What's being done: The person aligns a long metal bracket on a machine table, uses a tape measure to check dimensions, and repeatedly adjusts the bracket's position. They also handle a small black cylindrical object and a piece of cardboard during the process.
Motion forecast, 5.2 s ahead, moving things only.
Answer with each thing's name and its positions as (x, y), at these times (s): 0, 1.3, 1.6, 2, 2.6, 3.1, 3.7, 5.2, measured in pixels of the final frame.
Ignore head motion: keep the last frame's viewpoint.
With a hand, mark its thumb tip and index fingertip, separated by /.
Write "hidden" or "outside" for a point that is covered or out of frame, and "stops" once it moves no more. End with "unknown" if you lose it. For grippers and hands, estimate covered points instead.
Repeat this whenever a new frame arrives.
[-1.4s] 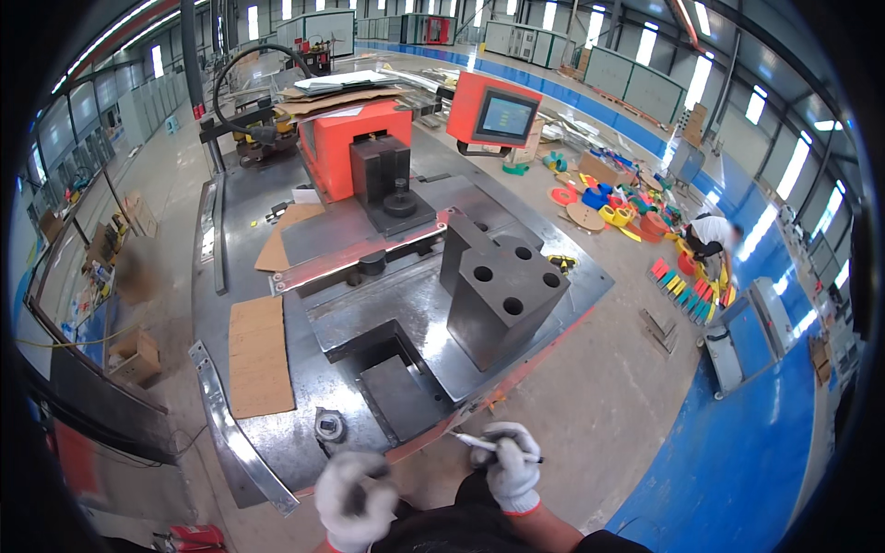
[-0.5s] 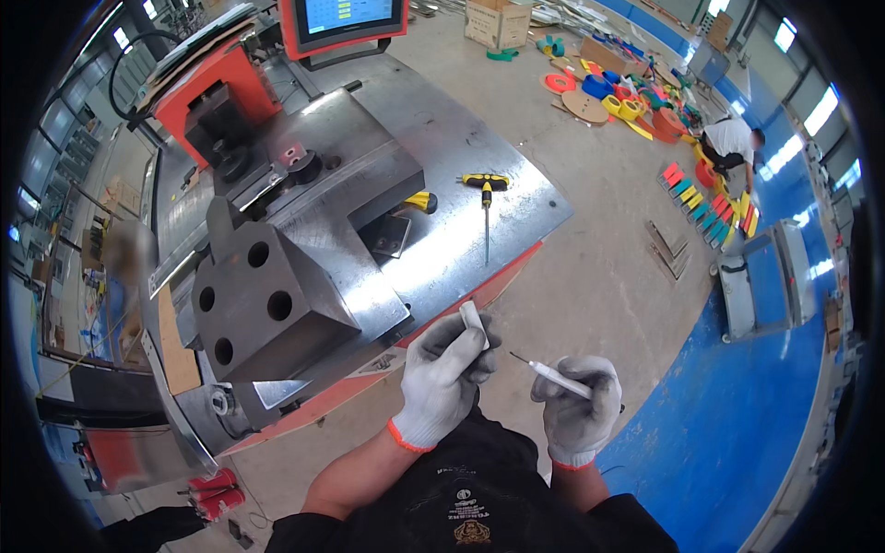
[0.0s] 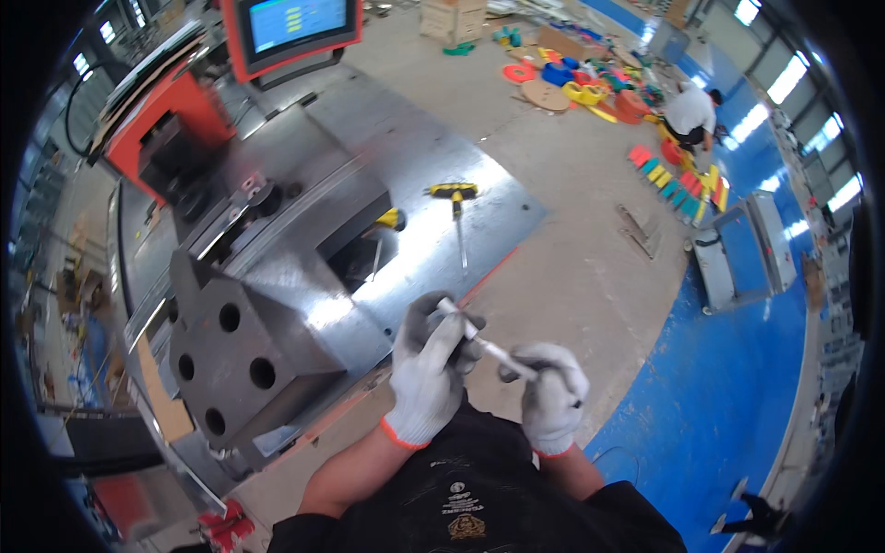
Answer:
long shiny metal bar with holes: (207, 232) (207, 232) (207, 232) (210, 276) stops
white marker pen: (506, 359) (413, 264) stops
left hand: (446, 314)/(448, 296) (168, 458)/(155, 440) (158, 355)/(133, 327) (172, 311)/(165, 283) stops
right hand: (539, 370)/(515, 352) (434, 264)/(418, 234) (312, 182)/(315, 163) (283, 186)/(284, 177) (276, 185)/(277, 177) stops

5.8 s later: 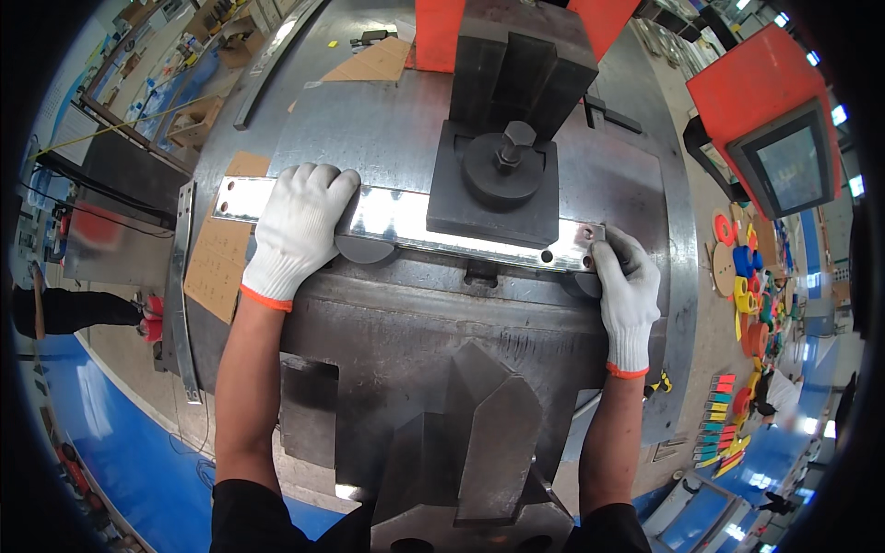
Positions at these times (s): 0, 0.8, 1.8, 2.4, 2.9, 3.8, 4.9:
left hand: (334, 210)/(349, 180) (334, 216)/(349, 178) (332, 209)/(348, 178) (333, 208)/(348, 178) (329, 214)/(346, 179) (325, 220)/(346, 185) (351, 164)/(324, 186)
right hand: (599, 243)/(598, 230) (598, 244)/(597, 231) (599, 245)/(598, 233) (599, 243)/(597, 231) (600, 242)/(598, 229) (600, 239)/(599, 228) (578, 184)/(584, 229)

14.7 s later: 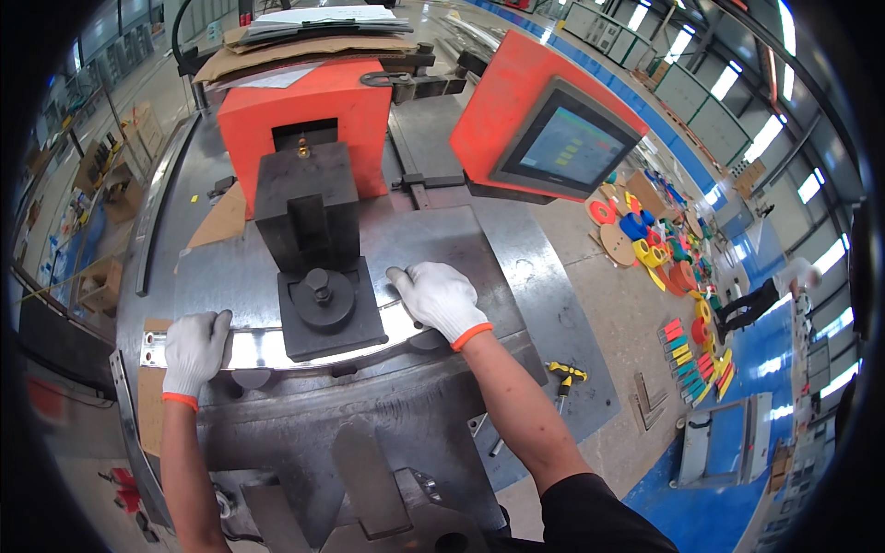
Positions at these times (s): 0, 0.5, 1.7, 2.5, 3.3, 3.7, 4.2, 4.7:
long shiny metal bar with holes: (278, 348) (278, 351) (289, 346) (292, 340) (305, 318) (295, 339) (289, 344) (280, 347)
left hand: (225, 314)/(213, 334) (228, 314)/(217, 331) (234, 311)/(221, 332) (241, 310)/(230, 332) (243, 306)/(235, 325) (238, 307)/(228, 324) (233, 310)/(222, 332) (228, 312)/(217, 331)
right hand: (392, 272)/(412, 289) (394, 269)/(416, 286) (400, 265)/(425, 293) (408, 260)/(424, 279) (417, 254)/(438, 275) (405, 260)/(426, 279) (397, 263)/(422, 295) (394, 268)/(414, 290)

